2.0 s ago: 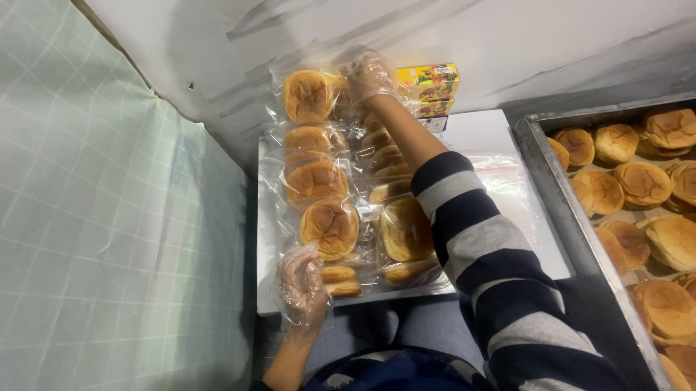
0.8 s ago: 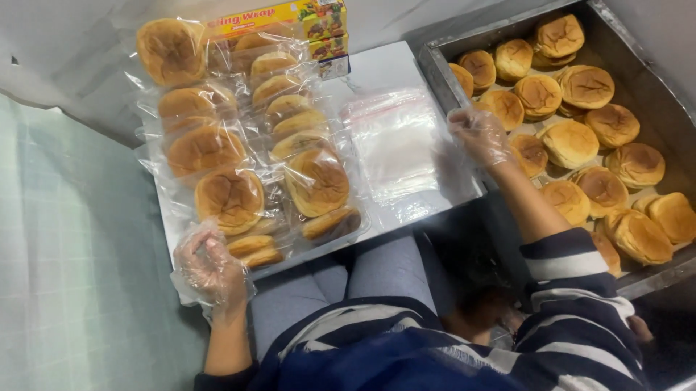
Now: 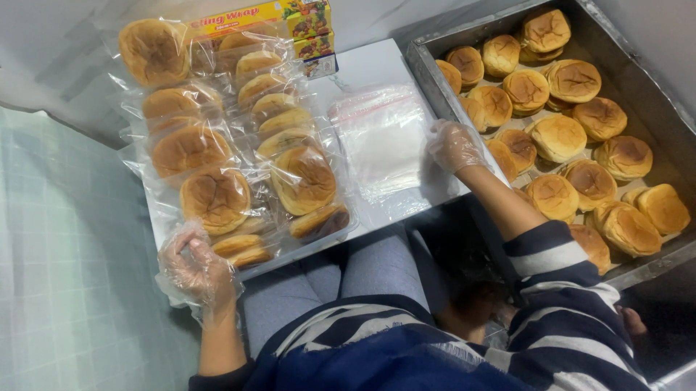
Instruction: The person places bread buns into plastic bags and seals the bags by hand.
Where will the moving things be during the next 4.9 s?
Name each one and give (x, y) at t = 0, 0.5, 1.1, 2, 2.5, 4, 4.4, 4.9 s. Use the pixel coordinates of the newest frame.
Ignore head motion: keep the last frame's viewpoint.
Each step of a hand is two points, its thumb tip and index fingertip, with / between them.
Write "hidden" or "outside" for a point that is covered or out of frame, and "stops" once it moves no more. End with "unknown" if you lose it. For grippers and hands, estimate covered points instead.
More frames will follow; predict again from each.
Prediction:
clear plastic bag: (385, 144) (389, 144) (389, 99) (391, 147) (393, 154) (397, 142) (406, 166) (407, 173)
left hand: (188, 237)/(193, 233) (191, 242)/(190, 236) (391, 184)/(361, 143) (360, 153)/(376, 144) (368, 165)/(379, 148) (346, 129)/(361, 117) (358, 124)/(376, 108) (369, 141)/(389, 109)
right hand: (429, 147)/(434, 134) (444, 121)/(441, 122) (450, 104)/(452, 108) (429, 129)/(427, 105) (428, 143)/(434, 138) (477, 99)/(430, 98) (445, 131)/(405, 135) (426, 145)/(379, 146)

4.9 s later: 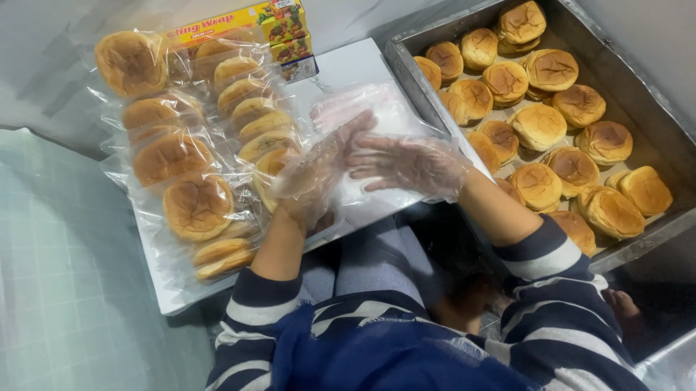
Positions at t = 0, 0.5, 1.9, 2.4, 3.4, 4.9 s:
clear plastic bag: (381, 168) (385, 175) (374, 186) (380, 193) (416, 167) (412, 173)
left hand: (338, 138)/(359, 106) (339, 132)/(359, 105) (318, 158)/(332, 118) (314, 162)/(327, 127) (370, 145)/(378, 148) (355, 154)/(371, 149)
right hand: (397, 140)/(353, 143) (396, 141)/(346, 153) (388, 147)/(344, 150) (388, 147)/(339, 167) (463, 127)/(437, 141) (532, 142)/(533, 130)

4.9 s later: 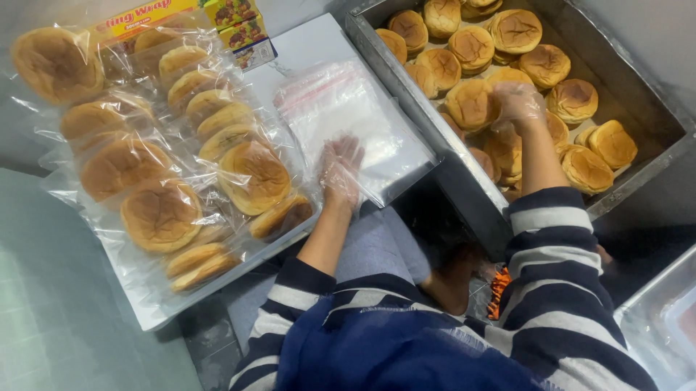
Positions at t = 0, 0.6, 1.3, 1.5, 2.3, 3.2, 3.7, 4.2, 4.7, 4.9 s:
clear plastic bag: (386, 157) (387, 157) (385, 158) (384, 156) (382, 156) (399, 152) (385, 150) (371, 123) (402, 127) (394, 131)
golden bread bun: (473, 103) (467, 103) (467, 103) (468, 103) (463, 83) (406, 143) (381, 152) (368, 128) (405, 135) (395, 139)
left hand: (325, 144)/(341, 137) (325, 144)/(339, 140) (321, 146)/(334, 148) (319, 145)/(332, 146) (322, 144)/(338, 139) (353, 143)/(374, 135) (366, 147)/(373, 141) (345, 125)/(352, 114) (369, 139)/(372, 129) (363, 127)/(366, 124)
right hand: (502, 112)/(502, 99) (509, 67)/(480, 81) (483, 106)/(488, 99) (478, 129)/(478, 98) (481, 79)/(489, 79) (417, 129)/(418, 125) (417, 100)/(409, 110) (401, 112)/(409, 110) (421, 96)/(423, 100) (416, 94)/(416, 100)

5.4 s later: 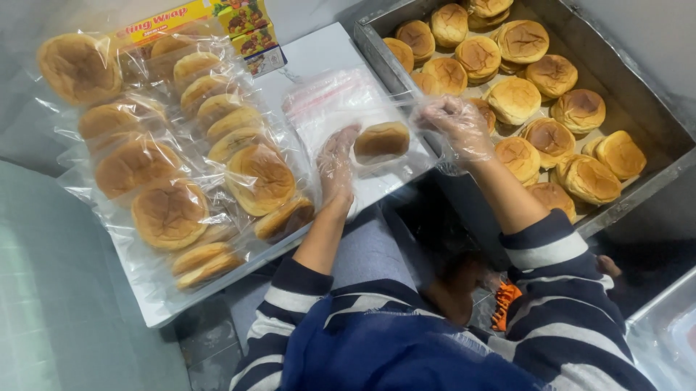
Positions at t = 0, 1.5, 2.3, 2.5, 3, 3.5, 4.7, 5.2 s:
clear plastic bag: (384, 137) (387, 141) (407, 143) (412, 137) (350, 86) (208, 24) (174, 37) (160, 42)
golden bread bun: (382, 142) (386, 144) (412, 145) (418, 136) (354, 87) (212, 24) (177, 37) (162, 42)
left hand: (352, 132)/(360, 126) (358, 132)/(359, 134) (360, 168)/(355, 147) (294, 202)/(297, 193) (160, 244)/(161, 242) (150, 244)/(152, 239) (138, 244)/(105, 249) (140, 246)/(149, 243)
right hand: (413, 106)/(417, 110) (417, 114)/(417, 113) (438, 105)/(440, 109) (438, 103)/(444, 111) (379, 66)/(381, 67) (258, 1)/outside outside/(213, 4) outside

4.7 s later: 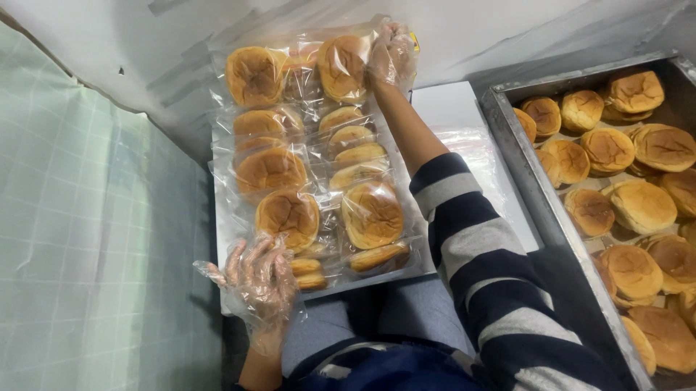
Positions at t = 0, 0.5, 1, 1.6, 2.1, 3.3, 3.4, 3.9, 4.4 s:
left hand: (274, 252)/(253, 251) (273, 253)/(278, 252) (272, 255)/(277, 256) (273, 260)/(278, 257) (280, 261)/(283, 263) stops
right hand: (389, 25)/(375, 44) (382, 30)/(376, 30) (409, 23)/(416, 18) (599, 156)/(580, 168) (456, 203)/(481, 182) (473, 197)/(489, 179) (474, 197)/(488, 179) (484, 188)/(492, 181) (516, 172)/(514, 175)

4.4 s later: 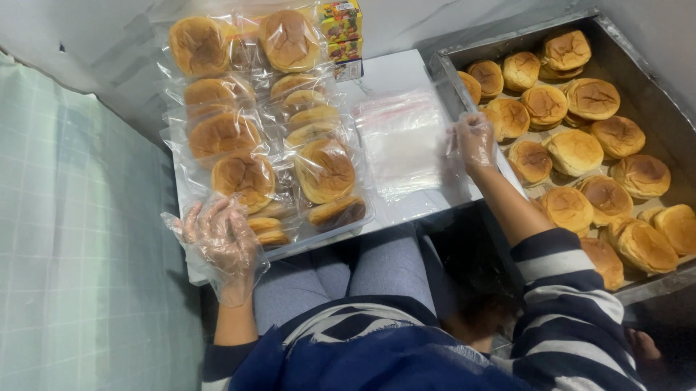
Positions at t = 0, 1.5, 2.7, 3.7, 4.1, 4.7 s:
clear plastic bag: (405, 143) (417, 147) (430, 160) (433, 178) (439, 194) (463, 189)
left hand: (233, 210)/(237, 214) (369, 158)/(386, 146) (372, 164)/(385, 154) (374, 149)/(400, 137) (384, 147)/(398, 136) (402, 159)/(414, 160)
right hand: (456, 122)/(456, 126) (452, 118)/(449, 114) (458, 131)/(458, 139) (453, 144)/(402, 158) (440, 155)/(393, 172) (542, 99)/(539, 105)

